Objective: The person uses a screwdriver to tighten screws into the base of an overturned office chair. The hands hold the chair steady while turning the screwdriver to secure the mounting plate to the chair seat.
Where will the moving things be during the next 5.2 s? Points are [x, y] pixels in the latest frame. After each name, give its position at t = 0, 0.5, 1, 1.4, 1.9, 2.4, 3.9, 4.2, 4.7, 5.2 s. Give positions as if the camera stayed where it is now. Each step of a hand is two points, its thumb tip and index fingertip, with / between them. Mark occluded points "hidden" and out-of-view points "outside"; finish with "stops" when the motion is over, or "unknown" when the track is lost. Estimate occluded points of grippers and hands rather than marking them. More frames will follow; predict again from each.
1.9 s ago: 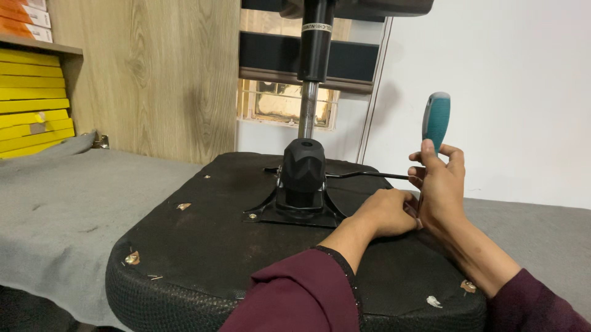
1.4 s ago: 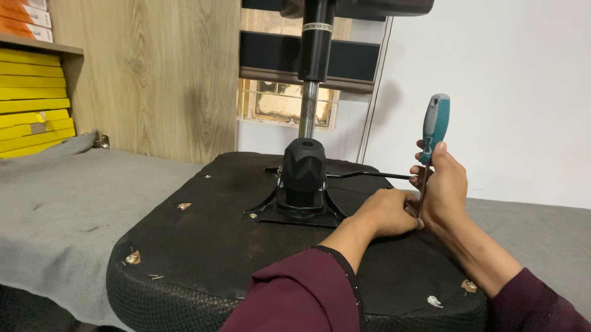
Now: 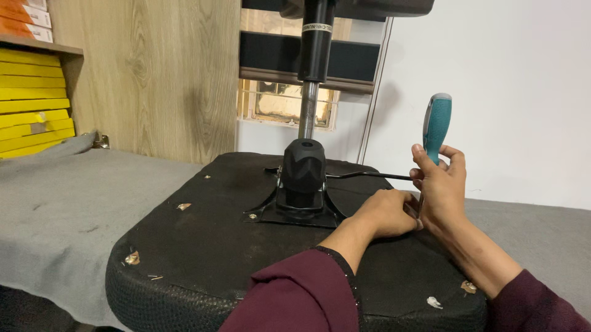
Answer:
left hand: [419, 226]/[416, 213] [418, 225]/[416, 212] [419, 225]/[416, 211] [420, 225]/[417, 213] [419, 226]/[416, 213] [410, 204]/[417, 200] [411, 200]/[417, 195] [418, 205]/[418, 199] [415, 205]/[416, 200] [414, 208]/[418, 206]
right hand: [418, 146]/[428, 148] [419, 147]/[428, 147] [427, 147]/[425, 148] [434, 144]/[428, 146] [431, 143]/[431, 144] [429, 140]/[427, 145] [431, 144]/[426, 144] [419, 146]/[427, 143] [418, 144]/[417, 144] [434, 141]/[419, 147]

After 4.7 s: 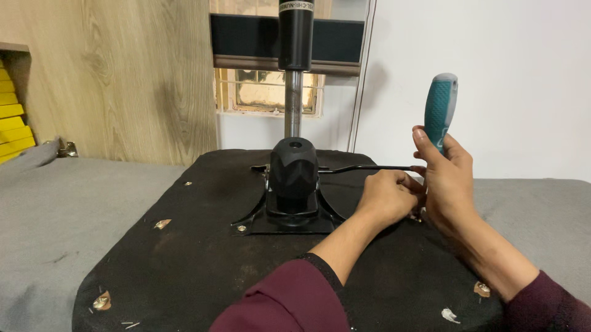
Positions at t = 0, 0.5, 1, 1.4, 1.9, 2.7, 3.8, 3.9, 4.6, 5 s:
right hand: [417, 133]/[415, 131] [436, 127]/[418, 135] [417, 133]/[415, 133] [417, 135]/[415, 136] [417, 133]/[419, 129] [432, 130]/[430, 134] [437, 130]/[422, 135] [428, 127]/[421, 131] [437, 127]/[421, 133] [434, 126]/[421, 133]

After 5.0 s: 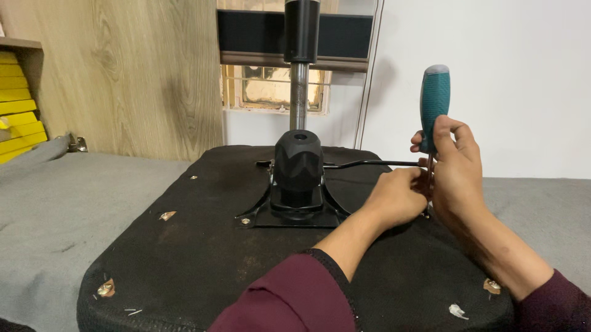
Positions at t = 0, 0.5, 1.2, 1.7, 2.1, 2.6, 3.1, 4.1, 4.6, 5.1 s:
left hand: [426, 195]/[431, 182] [435, 199]/[430, 196] [428, 201]/[428, 191] [431, 206]/[427, 194] [433, 213]/[426, 196] [434, 213]/[427, 197] [430, 216]/[428, 197] stops
right hand: [442, 119]/[429, 126] [441, 96]/[442, 86] [468, 66]/[446, 64] [464, 61]/[444, 70] [465, 60]/[445, 69] [469, 67]/[448, 63] [471, 68]/[443, 68] [449, 69]/[439, 66] [466, 67]/[451, 60] [469, 68]/[450, 69]

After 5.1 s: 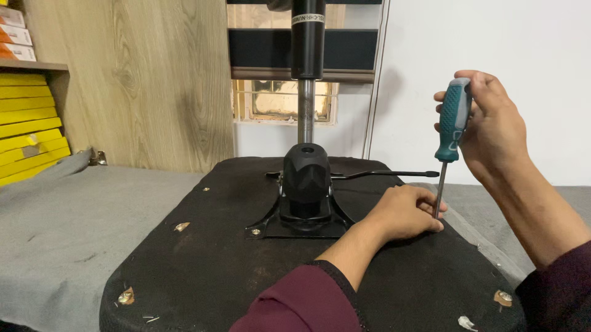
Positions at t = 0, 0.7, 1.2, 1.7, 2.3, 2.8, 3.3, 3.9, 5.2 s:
right hand: [475, 79]/[456, 80] [484, 82]/[464, 77] [477, 82]/[465, 71] [479, 82]/[474, 69] [499, 79]/[473, 75] [482, 76]/[473, 72] [485, 70]/[473, 74] [460, 73]/[453, 73] [471, 69]/[458, 77]

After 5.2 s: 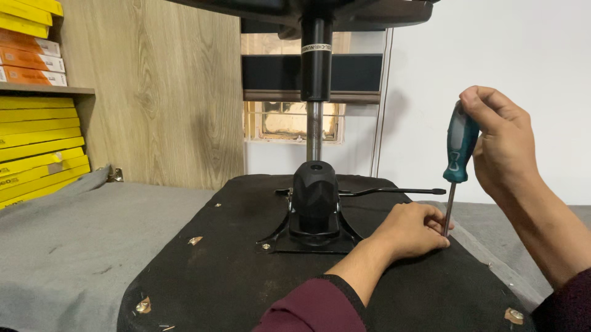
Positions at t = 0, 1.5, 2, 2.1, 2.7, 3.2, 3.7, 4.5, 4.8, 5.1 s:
right hand: [470, 92]/[459, 99] [479, 96]/[460, 98] [477, 98]/[464, 96] [473, 97]/[466, 93] [489, 107]/[467, 100] [482, 107]/[468, 100] [490, 95]/[474, 97] [474, 95]/[462, 96] [469, 97]/[454, 97] [459, 100]/[442, 100]

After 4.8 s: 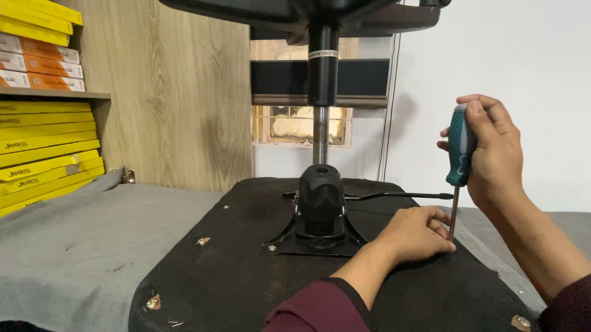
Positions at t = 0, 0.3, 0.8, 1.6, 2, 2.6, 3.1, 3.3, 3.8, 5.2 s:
teal and grey screwdriver: [458, 173] [452, 173] [449, 174] [460, 175] [453, 175] [443, 175] stops
left hand: [450, 250]/[449, 226] [453, 241]/[457, 236] [454, 241]/[440, 237] [461, 238]/[445, 234] [463, 230]/[449, 230] [459, 230]/[442, 229] [456, 229]/[443, 227] [458, 231]/[439, 230] [454, 222]/[451, 229] [460, 232]/[443, 230]
right hand: [476, 103]/[461, 103] [465, 106]/[449, 106] [442, 155]/[447, 141] [467, 183]/[440, 171] [458, 191]/[435, 181] [454, 193]/[440, 198] [455, 192]/[437, 193] [454, 192]/[444, 194] [455, 189]/[440, 194] [457, 194]/[441, 192]

